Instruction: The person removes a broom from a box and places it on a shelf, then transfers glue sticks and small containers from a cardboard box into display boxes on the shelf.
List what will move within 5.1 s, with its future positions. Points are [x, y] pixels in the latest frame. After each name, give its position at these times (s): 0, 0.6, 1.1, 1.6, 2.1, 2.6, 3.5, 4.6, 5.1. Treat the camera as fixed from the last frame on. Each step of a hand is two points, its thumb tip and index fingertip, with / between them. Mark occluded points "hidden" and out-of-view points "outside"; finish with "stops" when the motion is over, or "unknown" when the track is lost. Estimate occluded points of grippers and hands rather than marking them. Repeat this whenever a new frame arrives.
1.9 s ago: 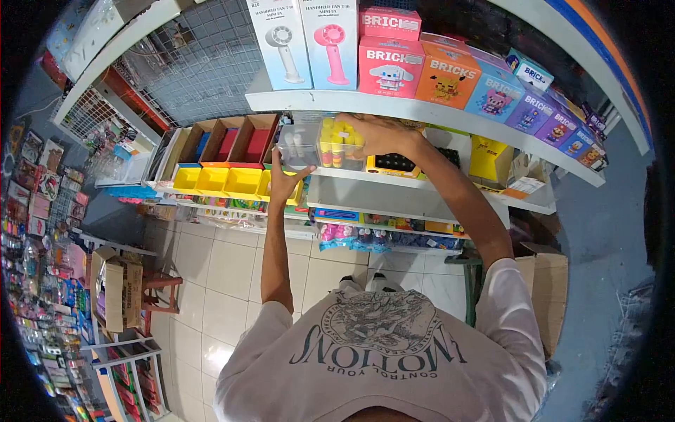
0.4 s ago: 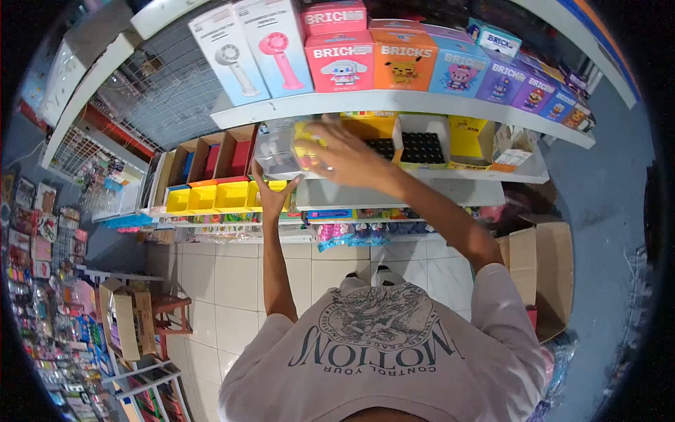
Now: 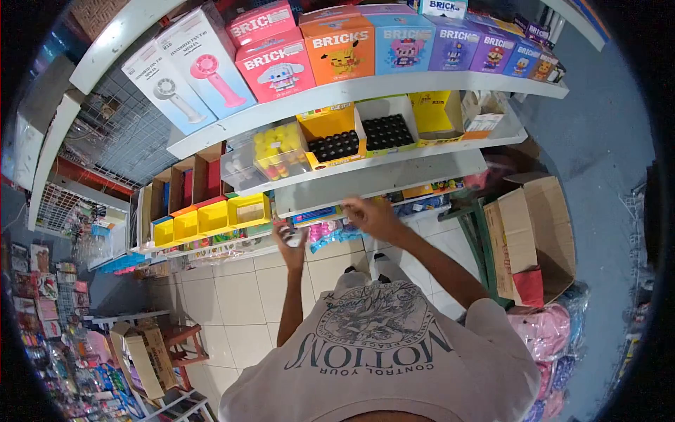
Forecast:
left hand: [306, 230]/[279, 222] [330, 246]/[313, 235] [312, 265]/[296, 257] [332, 259]/[320, 248] [412, 192]/[409, 179] [429, 153]/[426, 141] [449, 151]/[448, 135] [452, 146]/[455, 135] [454, 147]/[453, 137]
right hand: [346, 216]/[345, 202] [324, 172]/[327, 160] [323, 172]/[328, 163] [370, 187]/[376, 169] [441, 154]/[442, 136] [441, 150]/[440, 138] [495, 151]/[499, 142] [494, 124]/[492, 114] [492, 124]/[491, 114]

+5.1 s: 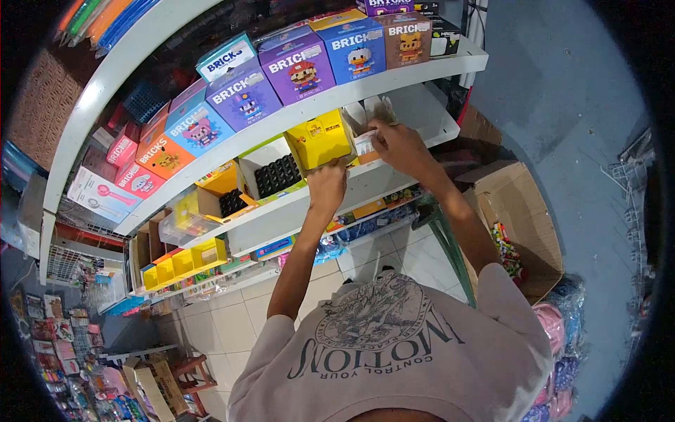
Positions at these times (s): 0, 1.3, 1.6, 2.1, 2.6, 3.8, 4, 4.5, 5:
white jar with red lid: hidden hidden hidden hidden hidden [528, 275] [528, 275] [513, 277] [523, 271]
left hand: [345, 174]/[342, 163] [350, 206]/[342, 200] [353, 212]/[346, 206] [350, 206]/[345, 200] [356, 227]/[352, 220] [431, 259]/[432, 242] [496, 253]/[512, 230] [483, 262]/[490, 255] [489, 271]/[496, 253]
right hand: [374, 139]/[373, 127] [431, 152]/[435, 133] [419, 139]/[417, 125] [417, 142]/[416, 135] [417, 159]/[421, 139] [527, 289]/[531, 284] [529, 279]/[531, 275] [503, 278]/[507, 277] [518, 268]/[523, 266]

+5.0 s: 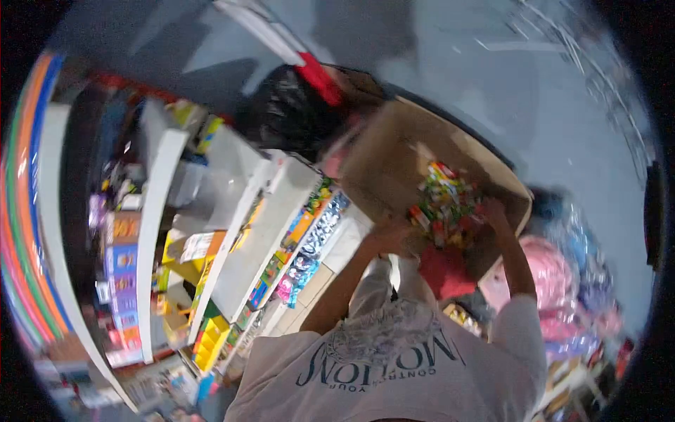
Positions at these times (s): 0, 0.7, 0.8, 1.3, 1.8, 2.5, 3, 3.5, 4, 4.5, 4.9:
white jar with red lid: [482, 210] [305, 222] [286, 222] [223, 161] stops
left hand: [410, 256]/[415, 227] [323, 235]/[295, 213] [309, 238]/[280, 220] [320, 293]/[312, 288] [337, 309]/[336, 309] [340, 302]/[339, 301] [344, 306]/[342, 305] [345, 311]/[343, 310] stops
right hand: [472, 211]/[481, 203] [301, 250]/[299, 213] [286, 246]/[282, 210] [231, 176]/[224, 150] [236, 175]/[227, 148] [245, 193]/[238, 174] [236, 219]/[231, 178] [234, 220]/[230, 180] [233, 219]/[231, 178] [239, 233]/[237, 217] [224, 253]/[224, 247]

